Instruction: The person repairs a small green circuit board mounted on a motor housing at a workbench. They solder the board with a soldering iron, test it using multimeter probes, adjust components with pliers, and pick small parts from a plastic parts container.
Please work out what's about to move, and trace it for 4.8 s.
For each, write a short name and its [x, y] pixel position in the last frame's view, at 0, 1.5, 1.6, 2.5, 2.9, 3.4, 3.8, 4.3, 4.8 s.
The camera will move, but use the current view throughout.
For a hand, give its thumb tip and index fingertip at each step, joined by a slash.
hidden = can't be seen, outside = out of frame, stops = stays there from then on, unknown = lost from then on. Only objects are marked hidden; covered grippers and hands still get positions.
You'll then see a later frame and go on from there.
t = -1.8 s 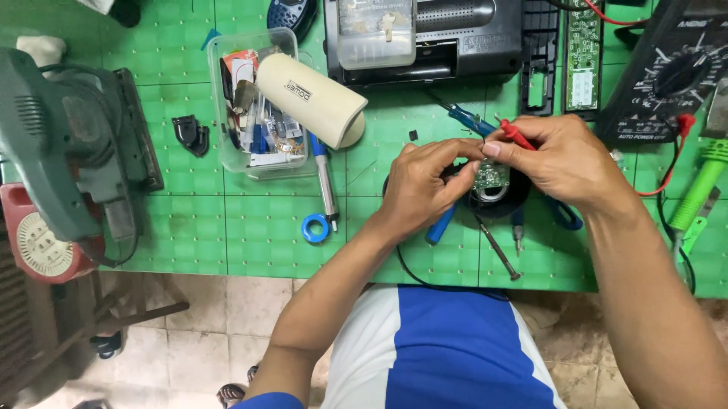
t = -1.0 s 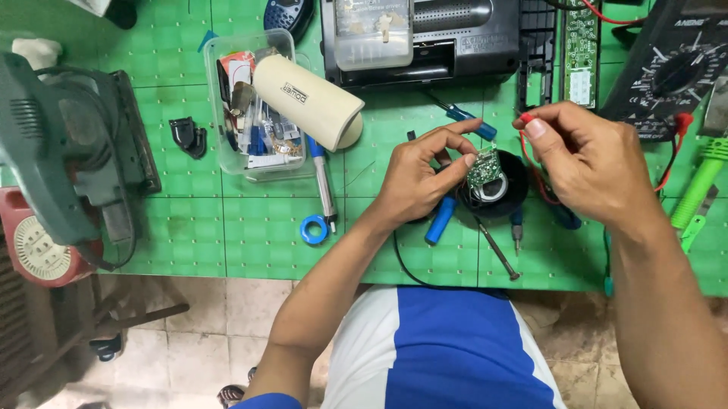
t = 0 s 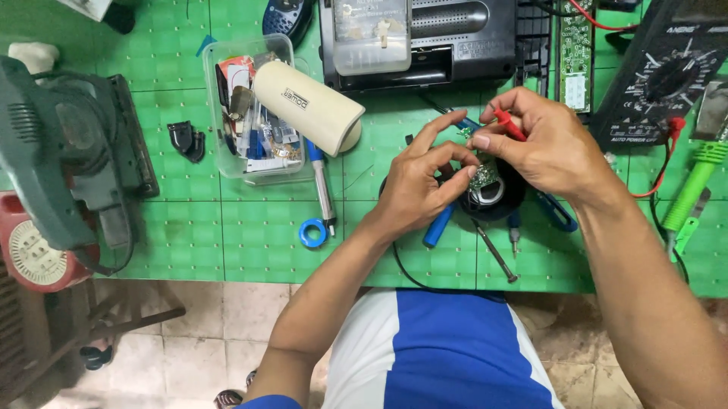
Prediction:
red multimeter probe: [511, 126] [489, 134] [488, 134] [487, 134] [488, 133] [481, 132] [485, 131] [485, 133] [506, 116]
right hand: [477, 138]/[485, 122] [493, 132]/[492, 126] [491, 130]/[491, 127] [492, 132]/[489, 128] [495, 133]/[492, 129] [485, 128]/[484, 125] [491, 126]/[490, 125] [490, 129]/[490, 127] [478, 121]/[485, 123]

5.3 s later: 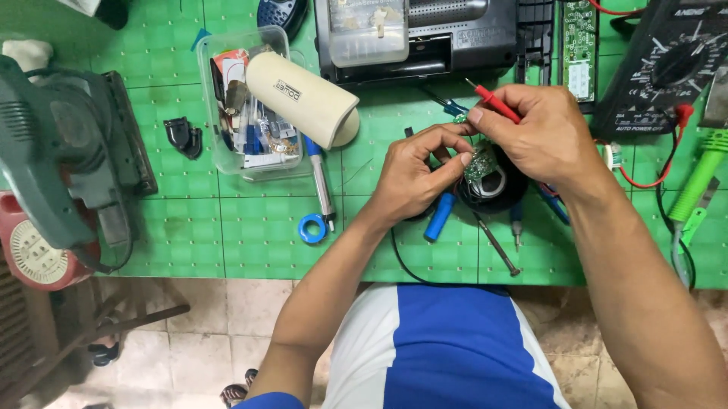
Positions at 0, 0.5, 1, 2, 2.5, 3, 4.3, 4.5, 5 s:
red multimeter probe: [497, 105] [495, 106] [497, 105] [508, 117] [492, 133] [487, 138] [495, 113] stops
right hand: [473, 112]/[487, 131] [470, 113]/[494, 136] [474, 111]/[486, 131] [494, 120]/[497, 125] [497, 136]/[474, 125] [506, 142]/[467, 130] [471, 120]/[474, 127] [476, 127]/[480, 130] [476, 125]/[486, 137]

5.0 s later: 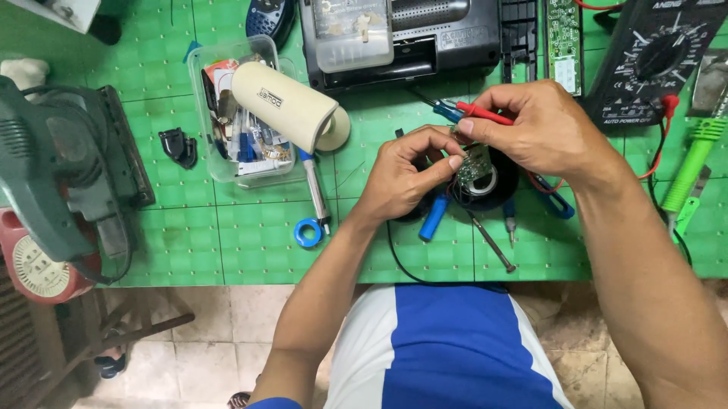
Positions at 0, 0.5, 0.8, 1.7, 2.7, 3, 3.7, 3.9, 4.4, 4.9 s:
red multimeter probe: [485, 114] [482, 119] [489, 115] [483, 137] [477, 138] stops
right hand: [463, 124]/[474, 135] [466, 130]/[471, 139] [466, 121]/[460, 111] [488, 133]/[481, 129] [482, 134]/[475, 130] [481, 135]/[474, 129] [479, 133]/[472, 128] stops

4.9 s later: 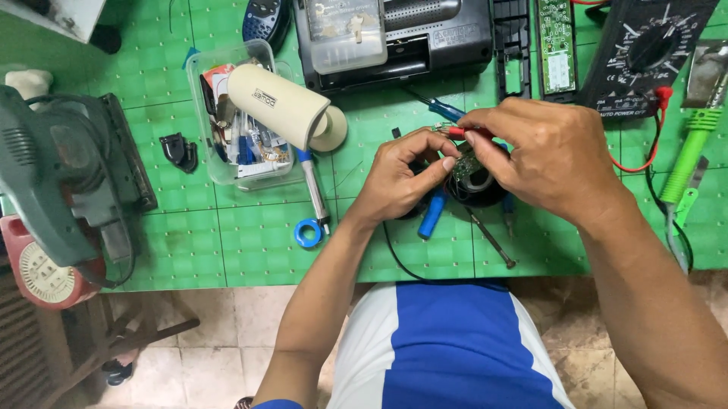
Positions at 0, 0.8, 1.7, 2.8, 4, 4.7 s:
red multimeter probe: [466, 133] [566, 160] [472, 136] [494, 134] [534, 223] [534, 223]
black multimeter probe: [417, 166] [413, 155] [414, 164] [415, 164] [416, 161] [380, 156]
left hand: [453, 160]/[453, 158] [444, 151]/[448, 151] [450, 159]/[451, 159] [450, 161]/[452, 160] [448, 157]/[452, 153] [393, 143]/[396, 131]
right hand: [471, 128]/[464, 118] [571, 163]/[567, 145] [475, 134]/[474, 126] [488, 133]/[485, 118] [434, 119]/[439, 112] [466, 99]/[461, 105]

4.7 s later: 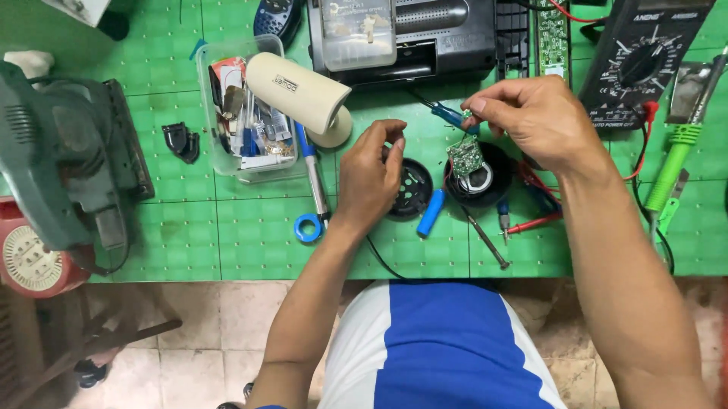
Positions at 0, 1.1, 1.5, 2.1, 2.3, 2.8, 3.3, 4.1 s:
black multimeter probe: [387, 153] hidden hidden hidden hidden hidden hidden [377, 168]
left hand: [400, 141]/[403, 129] [394, 135]/[391, 127] [422, 148]/[425, 130] [454, 125]/[451, 121] [453, 123]/[450, 123] [443, 120]/[451, 118] [420, 137]/[430, 126] [227, 135]/[217, 127]
right hand: [471, 102]/[466, 108] [466, 102]/[465, 110] [460, 102]/[458, 110] [460, 104]/[459, 112] [461, 105]/[460, 113] [482, 111]/[464, 109] [486, 121]/[471, 112] [500, 133]/[495, 119]

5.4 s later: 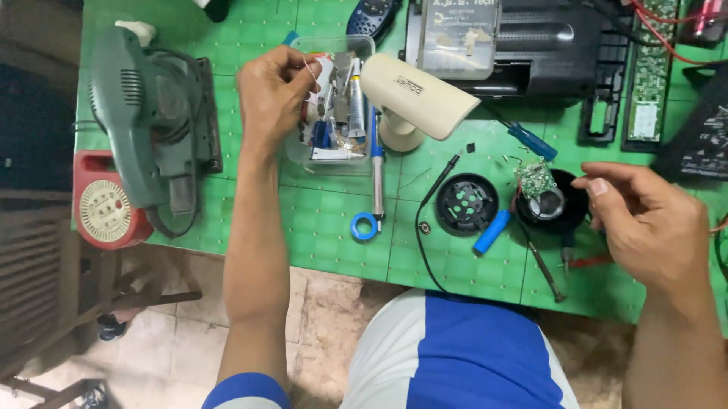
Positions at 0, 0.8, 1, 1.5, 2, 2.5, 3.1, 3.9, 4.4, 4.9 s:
silver glue tube with yellow band: [356, 105] [356, 105] [356, 105] [356, 105] [356, 105] [356, 105] [356, 105] [356, 105] [336, 77] [338, 86]
left hand: [318, 63]/[318, 68] [315, 58]/[312, 67] [317, 59]/[315, 67] [319, 59]/[316, 69] [310, 64]/[308, 68] [310, 64]/[312, 70] [294, 61]/[296, 61] [359, 120]/[338, 47] [313, 96]/[312, 88] [307, 102]/[326, 69]
right hand: [600, 180]/[589, 168] [592, 170]/[582, 162] [588, 167]/[577, 160] [583, 164]/[573, 157] [575, 162]/[569, 147] [577, 166]/[570, 151] [574, 171]/[570, 154] [572, 170]/[566, 157] stops

